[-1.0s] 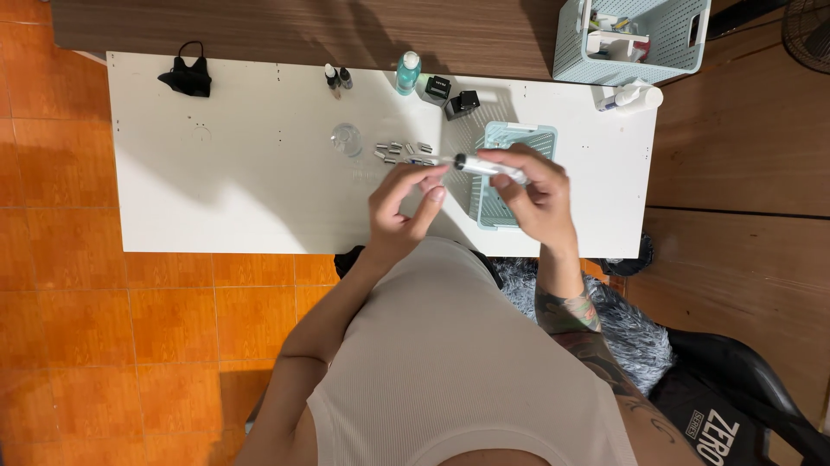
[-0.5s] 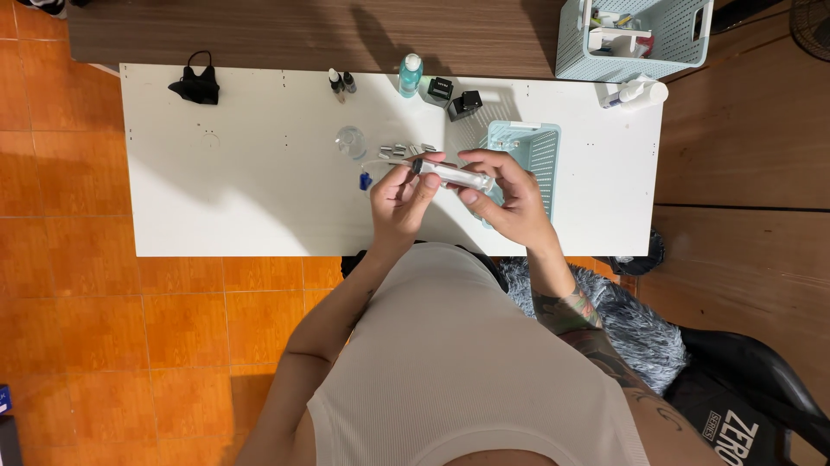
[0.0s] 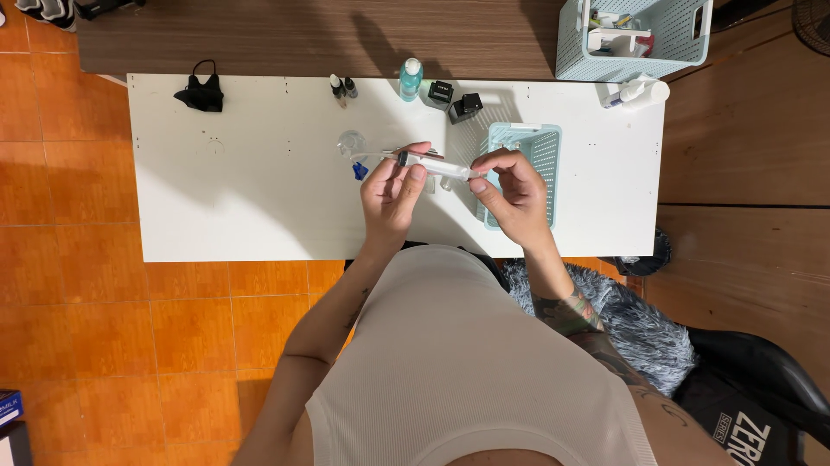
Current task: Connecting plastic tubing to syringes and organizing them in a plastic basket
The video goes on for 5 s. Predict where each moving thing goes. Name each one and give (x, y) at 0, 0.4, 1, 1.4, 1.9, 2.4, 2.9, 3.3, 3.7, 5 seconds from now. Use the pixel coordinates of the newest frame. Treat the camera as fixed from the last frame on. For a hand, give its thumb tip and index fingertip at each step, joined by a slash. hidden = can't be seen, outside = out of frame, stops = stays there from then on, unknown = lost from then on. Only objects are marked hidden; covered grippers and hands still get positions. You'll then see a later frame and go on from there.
clear plastic syringe: (434, 166) (425, 164) (424, 170) (423, 175) (428, 175) (431, 175) (431, 177) (432, 179) (437, 177) (447, 182)
clear tubing with blue connector: (370, 153) (364, 147) (356, 140) (355, 141) (357, 138) (357, 137) (354, 132) (352, 131) (361, 114) (387, 121)
left hand: (420, 169)/(424, 148) (414, 166)/(418, 137) (402, 167)/(415, 148) (396, 169)/(411, 153) (397, 166)/(411, 148) (393, 162)/(410, 145) (387, 158)/(403, 141) (384, 156)/(401, 139) (405, 158)/(421, 135) (436, 173)/(449, 157)
right hand: (474, 180)/(478, 167) (459, 185)/(467, 174) (457, 192)/(468, 190) (460, 200)/(473, 198) (468, 203)/(480, 204) (474, 207)/(486, 208) (477, 212)/(488, 213) (478, 217)/(489, 218) (476, 219)/(484, 225) (468, 217)/(478, 222)

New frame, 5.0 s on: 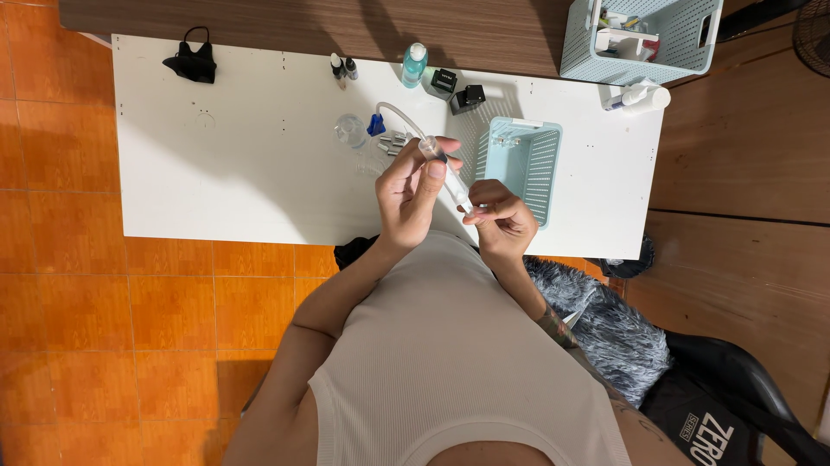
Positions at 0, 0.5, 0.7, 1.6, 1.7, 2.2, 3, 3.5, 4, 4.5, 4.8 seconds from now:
clear plastic syringe: (447, 175) (450, 175) (450, 175) (434, 174) (433, 174) (428, 176) (423, 177) (424, 179) (506, 188) (548, 156) (549, 155)
clear tubing with blue connector: (389, 107) (394, 113) (393, 112) (374, 115) (371, 113) (363, 112) (347, 110) (342, 107) (421, 157) (450, 170) (456, 177)
left hand: (438, 165)/(452, 149) (441, 169)/(457, 149) (441, 169)/(456, 147) (420, 161)/(429, 137) (418, 160)/(427, 136) (406, 156)/(418, 131) (390, 150)/(400, 125) (387, 145)/(397, 122) (456, 169)/(466, 154) (461, 177)/(457, 156) (461, 179)/(468, 175)
right hand: (465, 212)/(475, 218) (465, 209)/(476, 215) (464, 209)/(476, 211) (452, 213)/(466, 212) (453, 214)/(465, 214) (454, 219)/(465, 221) (457, 224)/(467, 228) (462, 224)/(472, 228) (476, 190)/(487, 153) (518, 171)/(505, 147) (517, 175)/(499, 149)

